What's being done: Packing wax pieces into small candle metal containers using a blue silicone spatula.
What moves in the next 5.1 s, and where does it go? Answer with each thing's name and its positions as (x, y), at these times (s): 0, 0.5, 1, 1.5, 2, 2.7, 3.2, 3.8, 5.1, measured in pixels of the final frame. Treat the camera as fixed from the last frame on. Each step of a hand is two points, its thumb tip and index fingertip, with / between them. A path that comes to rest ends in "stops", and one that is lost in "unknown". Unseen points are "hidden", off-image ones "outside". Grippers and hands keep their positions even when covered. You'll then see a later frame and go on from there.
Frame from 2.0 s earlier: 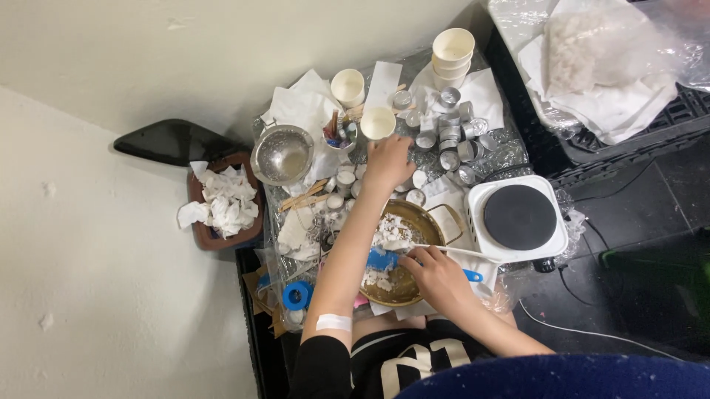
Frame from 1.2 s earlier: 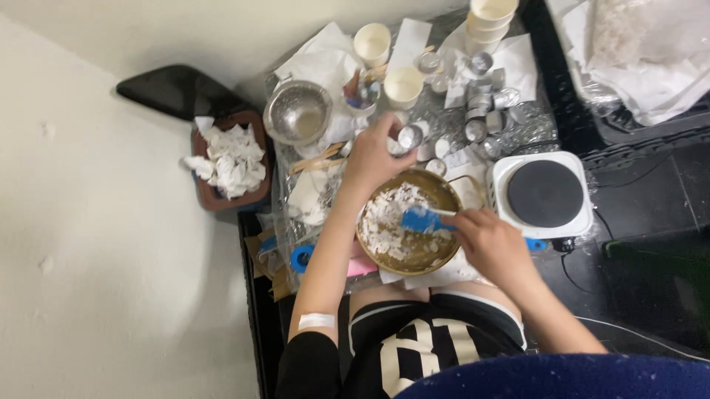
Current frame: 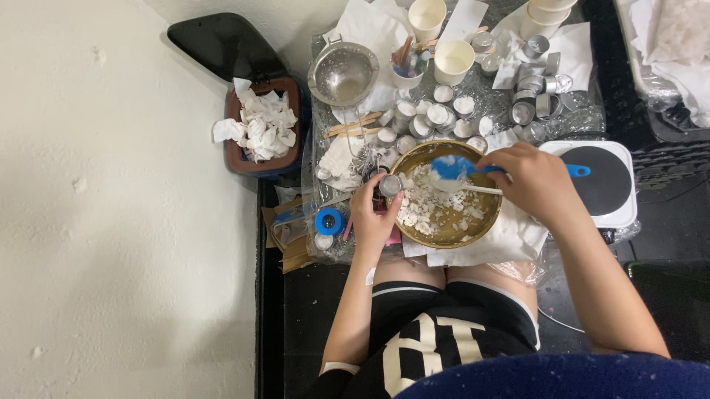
blue silicone spatula: (505, 170) (534, 215) (478, 203) (476, 200) (520, 192) (534, 213) (462, 223) (470, 207) (476, 210)
small metal candle container: (389, 185) (391, 185) (393, 186) (382, 187) (434, 194) (411, 189) (392, 180) (386, 185) (426, 191)
left hand: (402, 196)/(384, 176) (403, 193)/(385, 174) (405, 194)/(388, 175) (394, 197)/(376, 177) (445, 211)/(430, 183) (424, 204)/(405, 175) (403, 190)/(386, 168) (398, 198)/(377, 176) (432, 206)/(424, 175)
right hand: (489, 177)/(480, 168) (512, 213)/(497, 210) (459, 203)/(460, 198) (464, 203)/(468, 195) (491, 190)/(490, 187) (515, 203)/(504, 201) (447, 223)/(446, 216) (459, 208)/(460, 196) (445, 208)/(445, 185)

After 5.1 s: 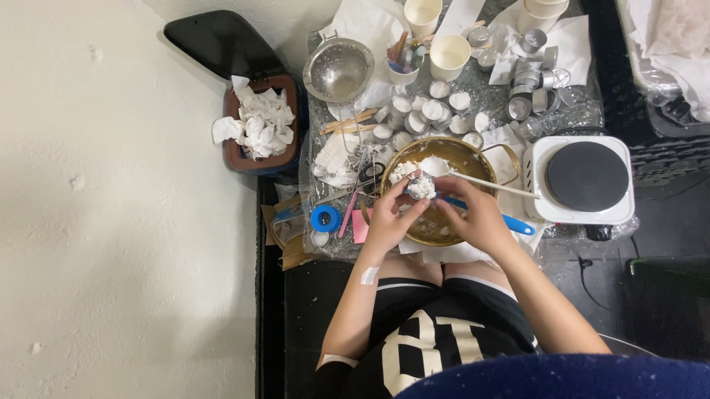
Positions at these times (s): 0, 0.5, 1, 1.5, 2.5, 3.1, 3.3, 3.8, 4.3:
blue silicone spatula: (468, 207) (468, 207) (468, 207) (468, 207) (468, 207) (468, 207) (473, 207) (472, 196) (485, 198)
small metal candle container: (420, 188) (426, 189) (427, 195) (430, 198) (448, 190) (421, 192) (400, 187) (389, 178) (392, 184)
left hand: (427, 203)/(419, 172) (422, 199)/(418, 175) (426, 198)/(424, 179) (431, 210)/(427, 179) (424, 209)/(415, 190) (425, 211)/(411, 183) (408, 201)/(390, 180) (394, 189)/(377, 173) (400, 197)/(381, 176)
right hand: (440, 204)/(439, 182) (433, 197)/(427, 180) (433, 194)/(430, 185) (433, 199)/(435, 187) (449, 190)/(450, 176) (438, 207)/(435, 196) (449, 196)/(450, 182) (446, 204)/(441, 188) (453, 194)/(446, 183)

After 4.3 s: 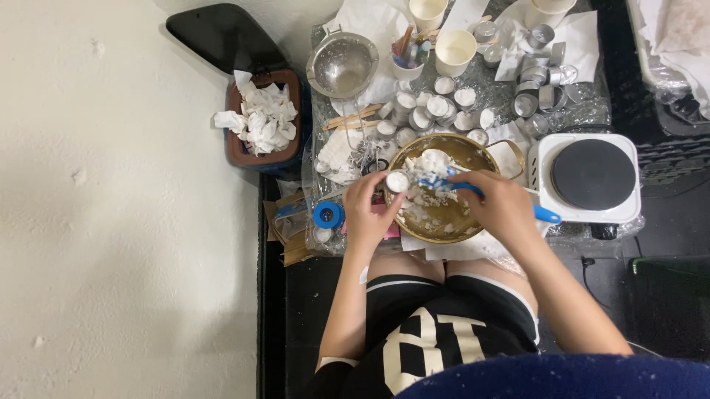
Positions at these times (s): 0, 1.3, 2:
blue silicone spatula: (490, 196) (470, 199) (470, 199)
small metal candle container: (396, 182) (429, 194) (434, 196)
left hand: (404, 195)/(386, 173) (426, 203)/(423, 180) (426, 194)/(426, 187)
right hand: (458, 191)/(451, 181) (439, 196)/(431, 182) (437, 200)/(430, 187)

